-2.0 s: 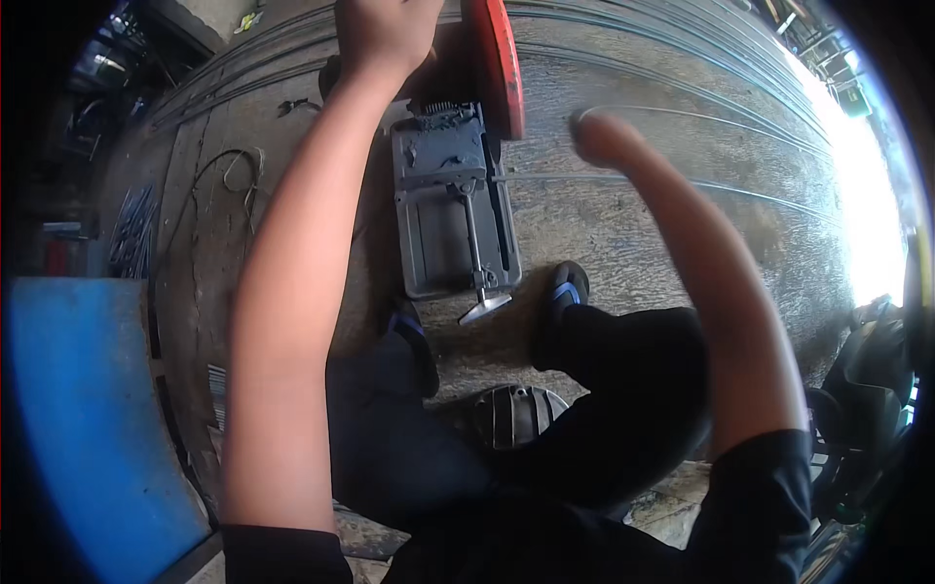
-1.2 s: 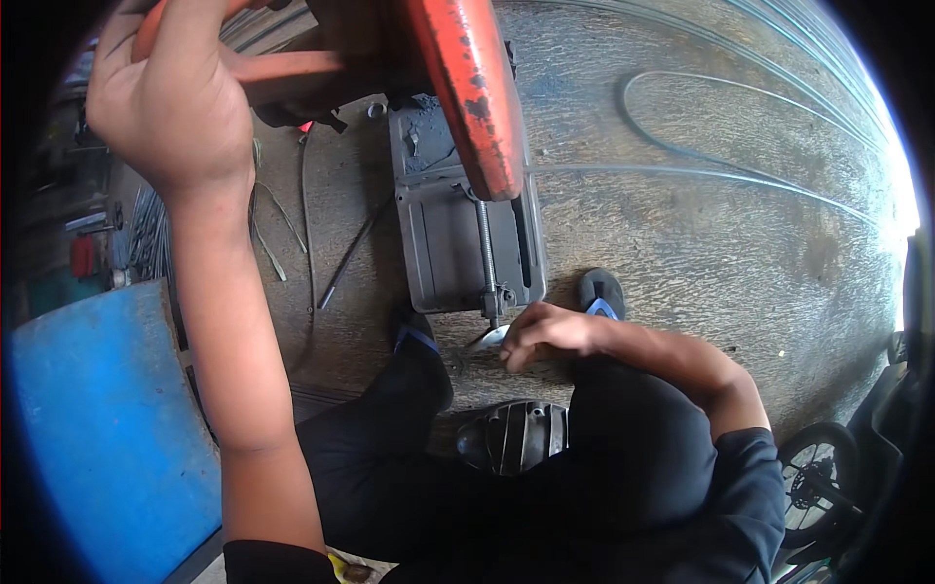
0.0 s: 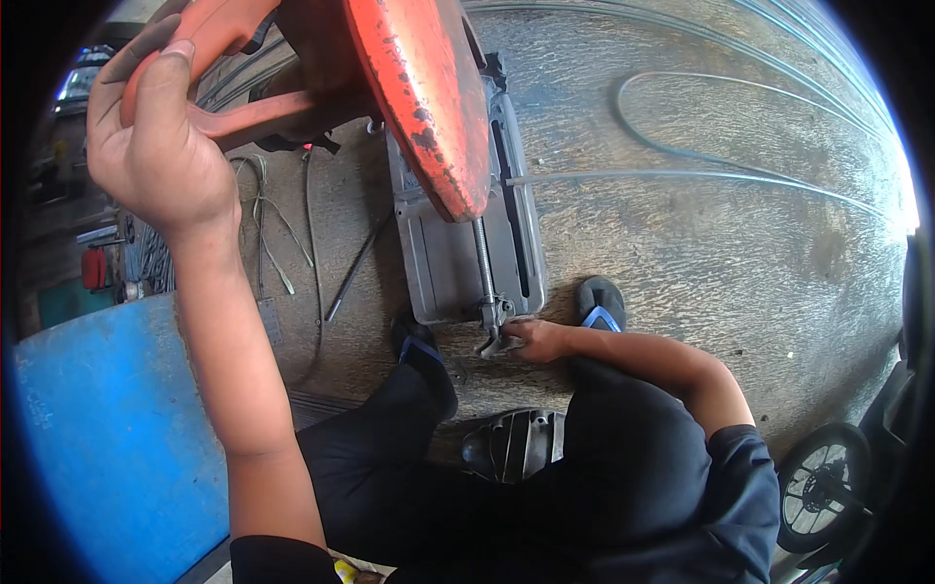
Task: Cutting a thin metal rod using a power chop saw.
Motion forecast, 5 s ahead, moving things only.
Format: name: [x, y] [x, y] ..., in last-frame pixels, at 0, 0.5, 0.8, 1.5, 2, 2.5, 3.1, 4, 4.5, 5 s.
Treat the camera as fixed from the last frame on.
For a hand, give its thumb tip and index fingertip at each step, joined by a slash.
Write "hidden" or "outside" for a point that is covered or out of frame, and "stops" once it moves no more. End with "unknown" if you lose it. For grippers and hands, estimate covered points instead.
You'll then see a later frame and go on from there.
orange chop saw head: [392, 80] [392, 86] [394, 93] [397, 96] [397, 92] [397, 90] [402, 97] [395, 98] [380, 72] [380, 72]
long bent thin metal rod: [653, 174] [653, 174] [653, 174] [649, 172] [635, 173] [613, 174] [608, 173] [580, 177] [616, 178] [505, 188]
short straight metal rod: [356, 267] [356, 267] [356, 267] [356, 267] [356, 267] [356, 267] [356, 267] [356, 267] [356, 267] [382, 248]
left hand: [168, 49]/[173, 18] [168, 48]/[171, 18] [166, 48]/[172, 18] [153, 58]/[160, 31] [163, 48]/[167, 25] [156, 57]/[159, 31] [158, 54]/[164, 23] [174, 38]/[174, 10] [317, 226]/[308, 214] [371, 280]/[364, 280]
right hand: [510, 354]/[503, 335] [515, 328]/[513, 326] [506, 351]/[514, 341] [685, 164]/[677, 163] [598, 177]/[595, 179] [495, 202]/[504, 197] [646, 164]/[643, 162] [496, 202]/[495, 190] [514, 204]/[515, 194] [449, 256]/[451, 251]

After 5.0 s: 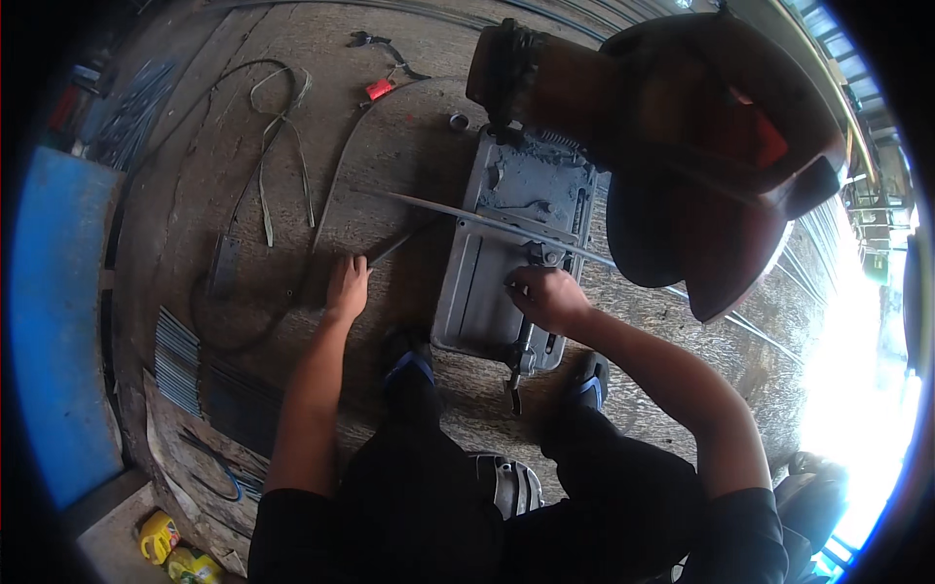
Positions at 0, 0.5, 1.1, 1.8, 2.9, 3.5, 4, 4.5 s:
short straight metal rod: [397, 244] [432, 254] [443, 227] [450, 217] [451, 217] [455, 220] [472, 224] [479, 225]
left hand: [366, 271]/[358, 267] [390, 275]/[387, 259] [406, 230]/[402, 231] [403, 202]/[401, 202] [401, 200]/[398, 200] [409, 203]/[404, 204] [423, 208]/[420, 207] [435, 211]/[431, 210]
right hand: [514, 292]/[513, 287] [513, 293]/[508, 284] [619, 268]/[611, 270] [633, 258]/[627, 256] [624, 273]/[624, 260] [640, 263]/[636, 256] [643, 281]/[644, 264] [646, 281]/[649, 266]

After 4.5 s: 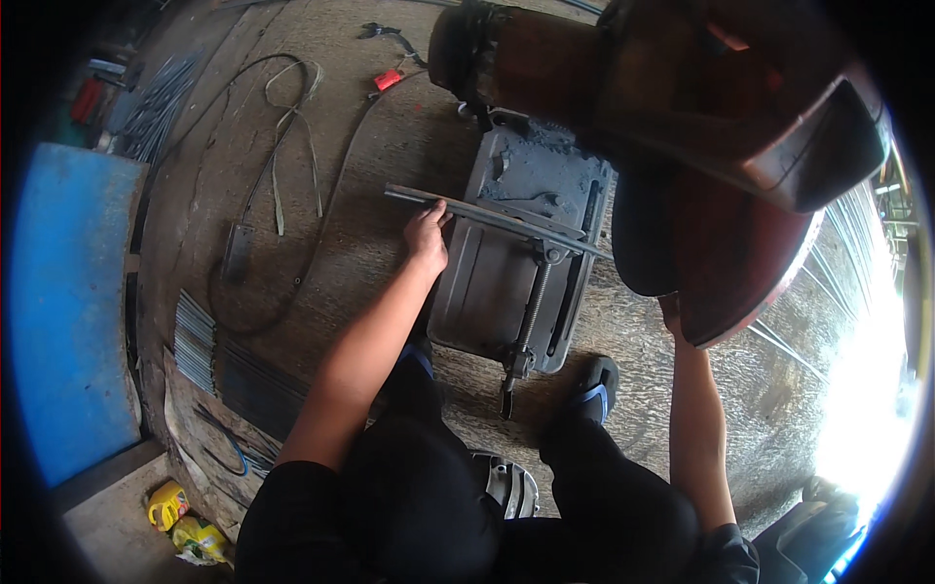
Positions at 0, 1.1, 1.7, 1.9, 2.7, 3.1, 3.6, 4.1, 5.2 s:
orange chop saw head: [694, 139] [694, 139] [694, 139] [694, 139] [694, 139] [694, 139] [682, 142] [638, 227] [587, 275]
long bent thin metal rod: [599, 253] [593, 251] [585, 248] [587, 249] [591, 251] [739, 347] stops
right hand: [666, 284]/[671, 268] [668, 294]/[671, 282] [672, 281]/[666, 282] [673, 280]/[668, 281] [681, 288]/[675, 298] [789, 80]/[783, 79] [708, 13]/outside [755, 116]/[762, 94] [679, 279]/[727, 224]

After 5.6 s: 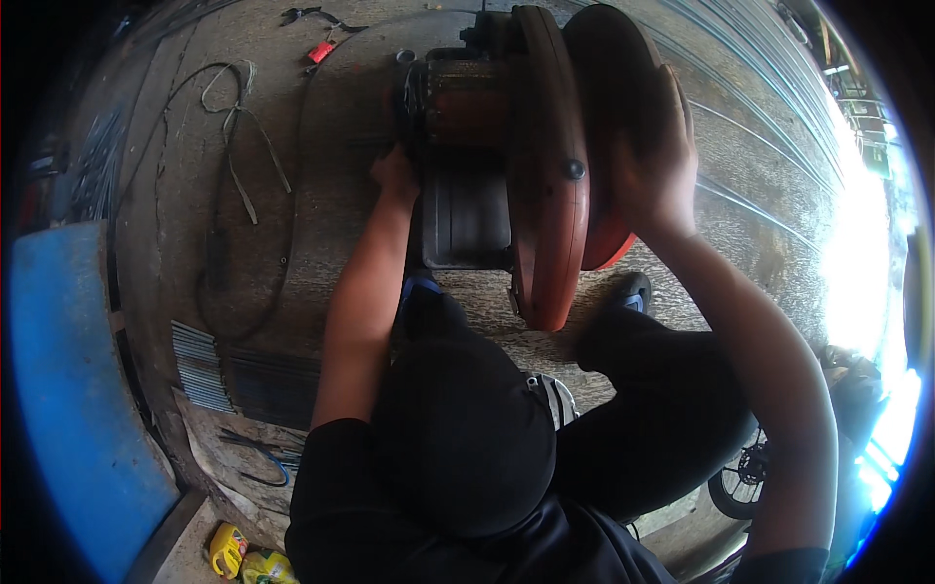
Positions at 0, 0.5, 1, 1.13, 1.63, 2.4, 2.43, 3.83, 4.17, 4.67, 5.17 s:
left hand: [406, 133]/[408, 139] [411, 161]/[410, 150] [407, 113]/[409, 101] [394, 115]/[397, 105] [384, 132]/[387, 119] [400, 159]/[401, 146] [401, 157]/[403, 145] [404, 145]/[403, 139] [401, 142]/[403, 142] [412, 155]/[410, 150] [372, 158]/[379, 148]
right hand: [629, 131]/[666, 70] [622, 133]/[659, 72] [605, 152]/[642, 105] [601, 150]/[641, 105] [606, 155]/[642, 105] [672, 131]/[671, 102] [671, 125]/[672, 98] [678, 153]/[666, 132] [677, 155]/[668, 133] [668, 153]/[666, 132] [625, 139]/[650, 137]

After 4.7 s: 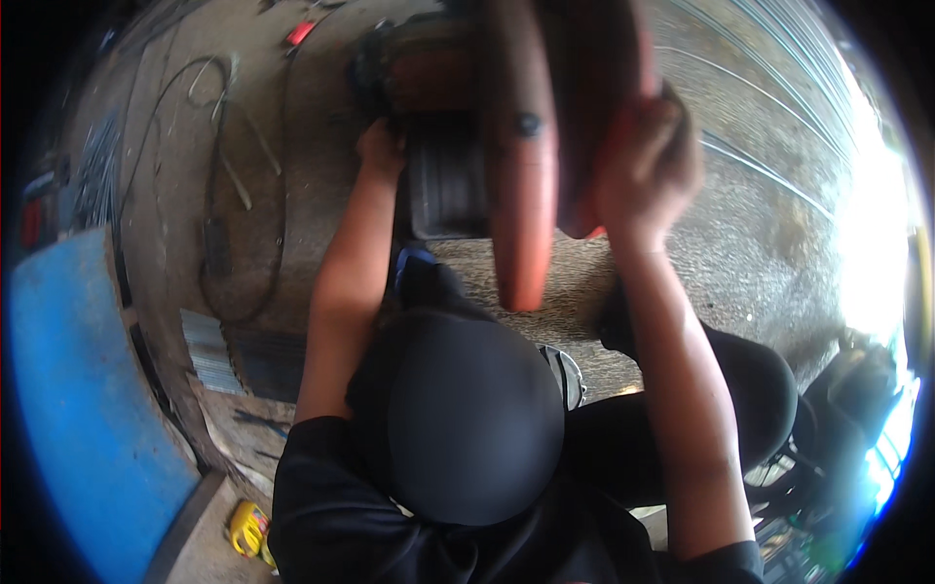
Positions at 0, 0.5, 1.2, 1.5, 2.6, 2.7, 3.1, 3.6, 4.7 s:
orange chop saw head: [541, 109] [597, 113] [604, 106] [531, 80] [529, 105] [525, 102] [523, 102] [527, 104] [531, 103]
left hand: [402, 125]/[400, 119] [353, 132]/[362, 122] [335, 131]/[342, 129] [382, 140]/[388, 124] [300, 259]/[299, 261] [269, 250]/[276, 251] [399, 252]/[381, 241] [560, 280]/[557, 292] [505, 250]/[516, 245]
right hand: [661, 104]/[659, 81] [605, 88]/[637, 85] [601, 91]/[637, 84] [619, 95]/[642, 78] [623, 88]/[647, 73] [619, 83]/[641, 63] [593, 103]/[648, 44] [581, 131]/[633, 60] [583, 121]/[640, 53]

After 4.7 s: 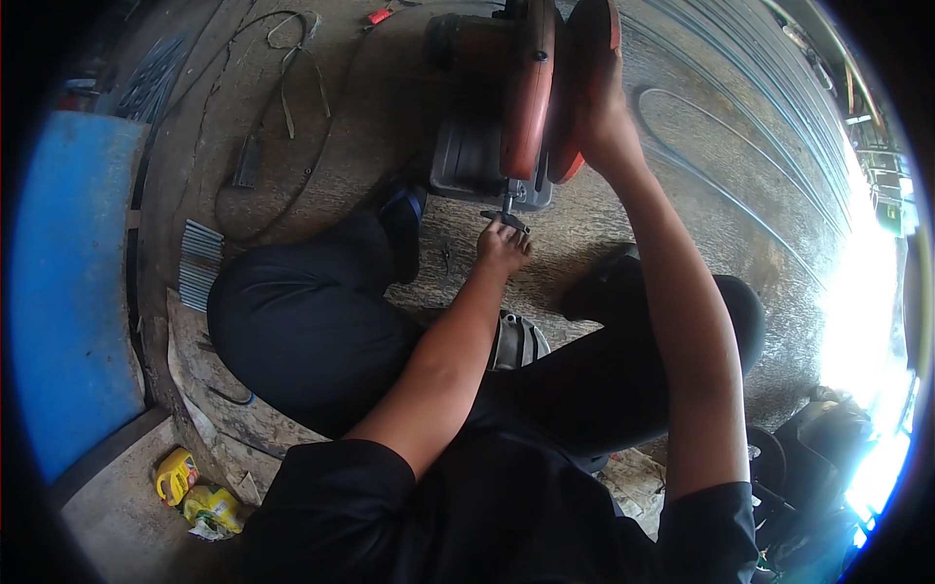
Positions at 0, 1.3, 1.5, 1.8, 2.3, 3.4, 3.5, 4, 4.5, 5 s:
left hand: [500, 226]/[510, 224] [487, 219]/[495, 224] [494, 217]/[503, 221] [496, 223]/[503, 222] [486, 216]/[500, 220] [508, 218]/[519, 219] [503, 224]/[509, 221] [486, 208]/[497, 211] [488, 216]/[498, 219] [495, 214]/[510, 216]

